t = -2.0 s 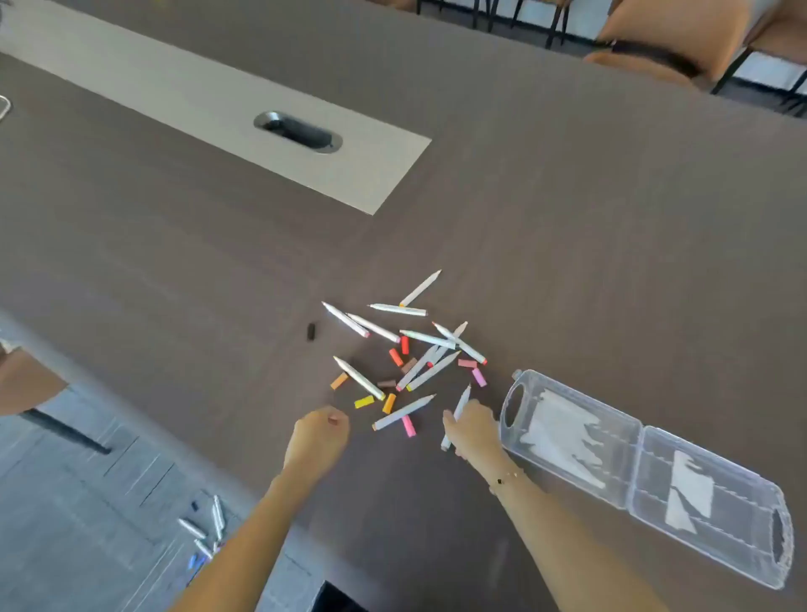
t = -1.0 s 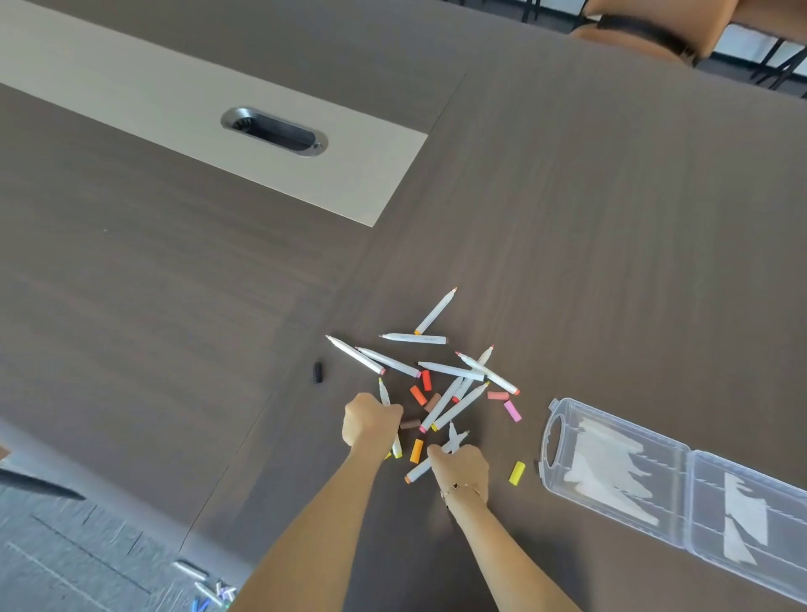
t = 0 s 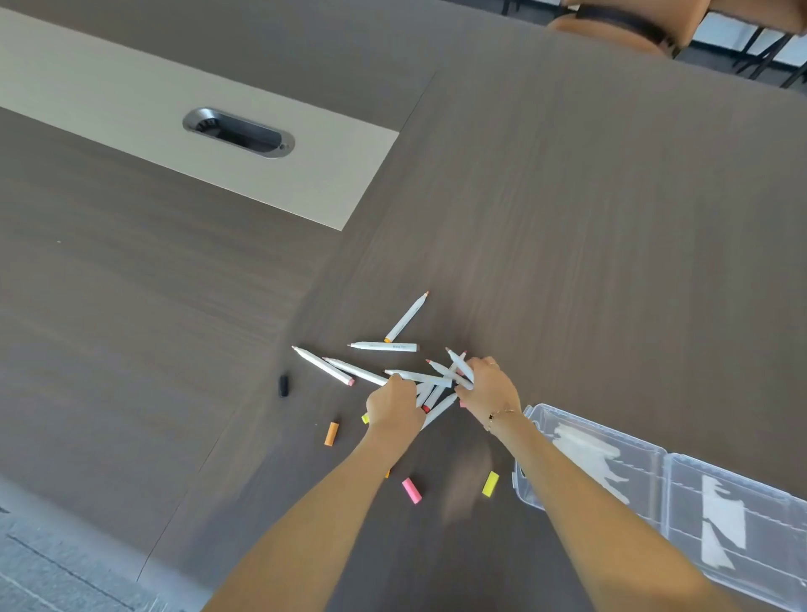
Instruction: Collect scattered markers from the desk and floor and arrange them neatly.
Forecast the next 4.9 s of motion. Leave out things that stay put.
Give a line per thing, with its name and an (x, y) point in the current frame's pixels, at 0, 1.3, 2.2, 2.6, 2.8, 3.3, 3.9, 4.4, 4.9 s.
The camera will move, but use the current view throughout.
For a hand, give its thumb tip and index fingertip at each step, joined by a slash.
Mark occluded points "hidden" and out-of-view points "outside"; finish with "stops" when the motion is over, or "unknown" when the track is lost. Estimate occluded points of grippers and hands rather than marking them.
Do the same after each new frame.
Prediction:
bunch of white markers with warm-colored ends: (393, 391) (313, 347) (343, 352) (361, 318) (374, 299) (420, 309) (387, 321) (426, 335) (422, 320)
bunch of white markers with warm-colored ends: (462, 374) (403, 356) (417, 337) (464, 354) (451, 356) (459, 360) (440, 406) (463, 360) (455, 337)
left hand: (408, 401)/(404, 400) (324, 351)/(319, 361) (352, 365)/(339, 372) (362, 328)/(355, 333) (375, 314)/(371, 310) (415, 322)/(404, 310) (401, 334)/(386, 337) (445, 332)/(434, 344) (439, 322)/(430, 334)
right hand: (460, 383)/(463, 373) (417, 372)/(418, 354) (414, 348)/(430, 340) (443, 367)/(454, 375) (439, 368)/(457, 371) (446, 370)/(450, 384) (425, 413)/(440, 420) (446, 349)/(456, 357) (436, 331)/(441, 333)

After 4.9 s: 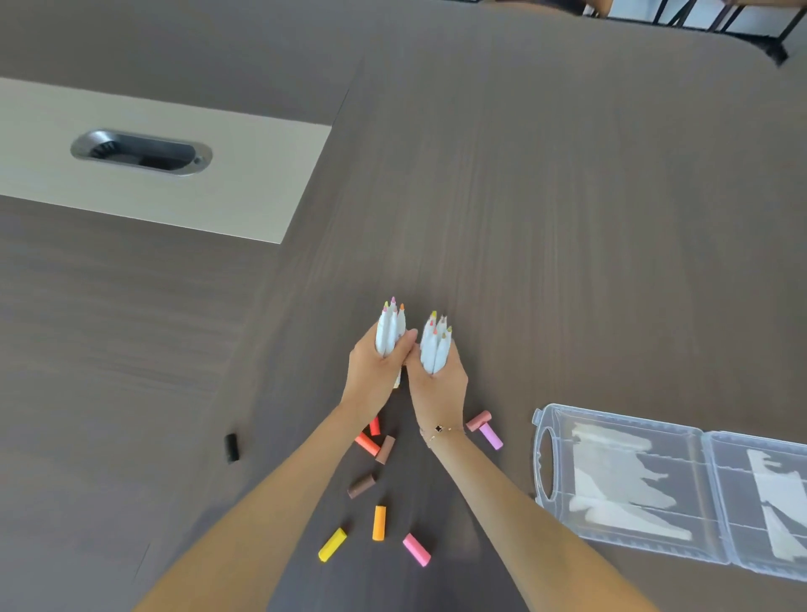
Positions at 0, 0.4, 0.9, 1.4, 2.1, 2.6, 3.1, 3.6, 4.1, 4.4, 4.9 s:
bunch of white markers with warm-colored ends: (391, 332) (361, 378) (321, 579) (357, 455) (346, 528) (358, 511) (354, 522) (360, 505) (359, 500) (356, 500) (347, 499)
bunch of white markers with warm-colored ends: (435, 346) (423, 385) (439, 552) (435, 450) (407, 532) (409, 522) (411, 526) (413, 512) stops
left hand: (413, 331)/(404, 347) (394, 370)/(389, 381) (362, 597)/(357, 602) (397, 457)/(393, 458) (378, 524)/(353, 536) (366, 508)/(332, 488) (386, 592)/(373, 495) (385, 584)/(390, 504) (376, 573)/(383, 488) (368, 578)/(373, 490) (382, 574)/(383, 496)
right hand: (411, 343)/(418, 344) (383, 380)/(389, 388) (399, 568)/(400, 563) (401, 457)/(396, 457) (381, 528)/(402, 517) (401, 508)/(427, 501) (408, 599)/(425, 508) (391, 595)/(410, 512) (380, 574)/(399, 496) (382, 578)/(398, 488) (385, 560)/(395, 485)

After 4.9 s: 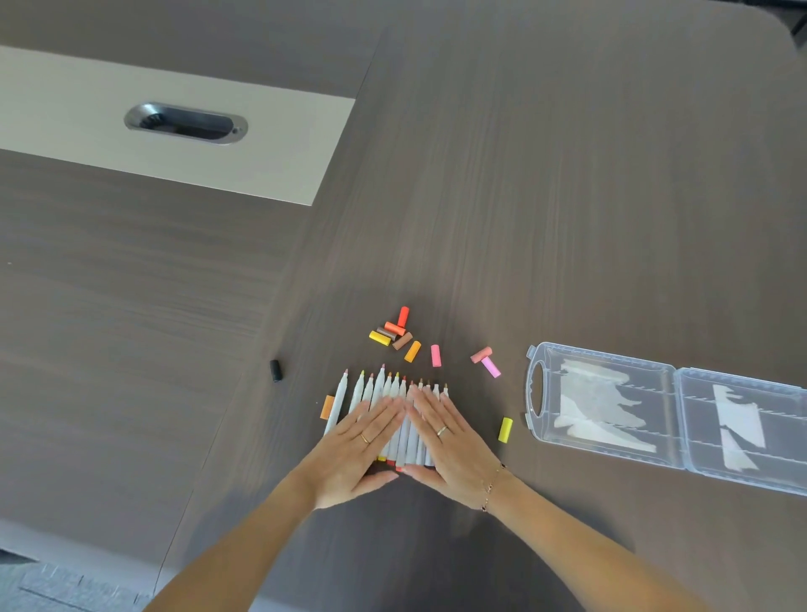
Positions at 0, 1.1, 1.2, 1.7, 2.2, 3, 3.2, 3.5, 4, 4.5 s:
yellow marker cap: (380, 337) (380, 337) (380, 337) (380, 337) (380, 337) hidden hidden hidden (360, 336) hidden
dusty rose marker cap: (480, 355) (480, 355) (480, 355) (476, 356) (461, 340) (448, 321) hidden hidden hidden hidden
left hand: (398, 464)/(400, 408) (304, 418)/(313, 409) (303, 413)/(311, 407) (287, 361)/(261, 364) (297, 338)/(305, 327) (399, 330)/(405, 306) (386, 337)/(394, 314) (382, 315)/(383, 298) (340, 329)/(347, 319) (345, 329)/(347, 319)
right hand: (401, 453)/(409, 401) (491, 385)/(494, 374) (482, 368)/(492, 354) (488, 354)/(489, 344) (467, 350)/(468, 325) (464, 339)/(459, 314) (453, 346)/(451, 310) (421, 345)/(441, 326) (436, 327)/(436, 309) (424, 325)/(410, 292)

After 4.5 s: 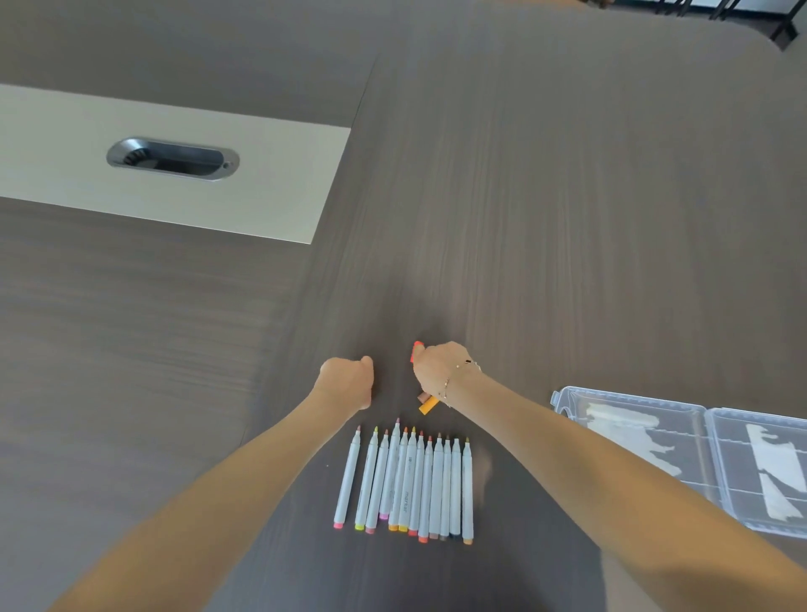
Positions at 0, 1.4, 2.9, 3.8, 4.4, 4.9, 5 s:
yellow marker cap: hidden (396, 370) hidden (385, 394) (385, 394) hidden hidden
pink marker cap: hidden hidden (440, 397) (448, 420) hidden hidden hidden
lime marker cap: hidden hidden (453, 402) (446, 495) outside hidden hidden
lilac-pink marker cap: hidden (449, 373) hidden (472, 417) hidden hidden hidden
left hand: (354, 379)/(354, 366) (407, 370)/(403, 373) (410, 408)/(424, 361) (286, 505)/(319, 491) outside outside outside
right hand: (439, 371)/(421, 335) (437, 368)/(444, 365) (432, 410)/(428, 359) (451, 456)/(425, 456) outside outside outside

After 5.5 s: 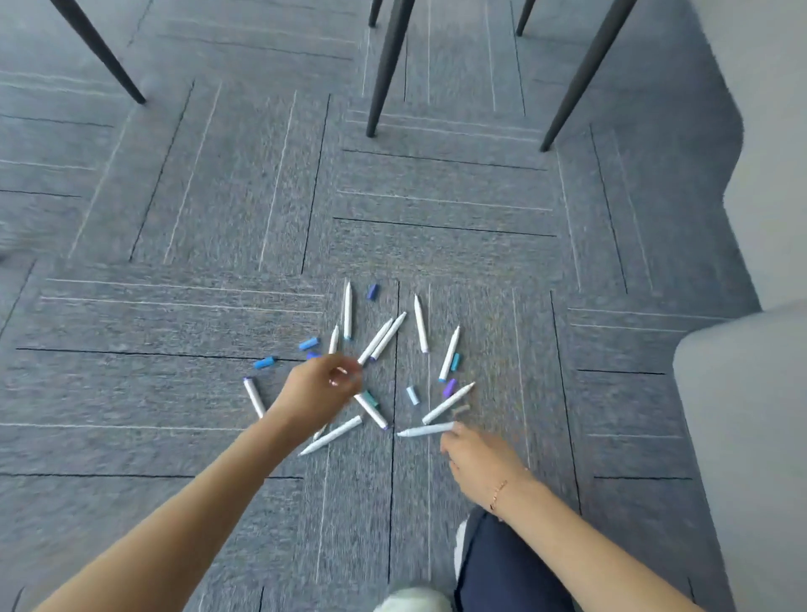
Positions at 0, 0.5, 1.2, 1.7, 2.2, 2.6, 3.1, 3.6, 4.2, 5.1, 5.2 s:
bunch of white markers with cool-colored ends: hidden hidden hidden hidden hidden (335, 384) (349, 386) (314, 380) (318, 399) (220, 376) (217, 384)
bunch of white markers with cool-colored ends: hidden (427, 435) (464, 393) (457, 342) (447, 345) (434, 345) (445, 345) (423, 321) (426, 327) (406, 331) (402, 330)
left hand: (360, 377)/(365, 372) (349, 378)/(342, 388) (360, 389)/(349, 415) (352, 425)/(345, 408) (348, 424)/(348, 407) (352, 428)/(354, 401) (363, 392)/(348, 400) (318, 387)/(318, 393) (331, 383)/(350, 392) (235, 377)/(241, 392) (234, 385)/(232, 398)
right hand: (463, 448)/(450, 447) (420, 462)/(418, 435) (453, 389)/(457, 407) (443, 341)/(459, 348) (440, 355)/(444, 365) (428, 354)/(434, 359) (436, 351)/(439, 355) (414, 325)/(432, 324) (416, 333)/(423, 341) (387, 327)/(400, 341) (383, 331)/(396, 343)

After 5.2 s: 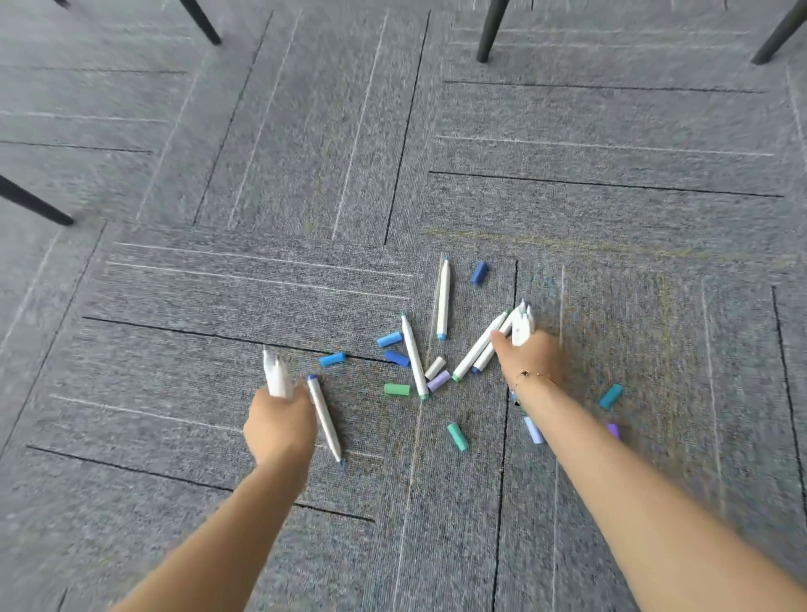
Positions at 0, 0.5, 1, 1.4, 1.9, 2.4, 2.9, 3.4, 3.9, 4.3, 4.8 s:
bunch of white markers with cool-colored ends: (277, 381) (334, 423) (391, 311) (412, 327) (432, 271) (490, 262) (525, 320) (530, 328) (503, 301) hidden hidden
bunch of white markers with cool-colored ends: (522, 331) (532, 341) (494, 333) (542, 339) (631, 328) (638, 327) (607, 364) (630, 357) (728, 364) hidden hidden
left hand: (296, 385)/(294, 400) (326, 417)/(332, 418) (402, 319)/(391, 320) (425, 344)/(403, 335) (439, 287)/(423, 288) (511, 274)/(502, 277) (538, 329)/(534, 330) (544, 339)/(534, 334) (505, 312)/(494, 306) unknown
right hand: (495, 329)/(511, 348) (511, 346)/(527, 368) (472, 340)/(487, 357) (521, 353)/(534, 368) (606, 330)/(607, 334) (603, 316)/(605, 328) (577, 357)/(582, 360) (592, 355)/(602, 366) (693, 375)/(688, 365) unknown

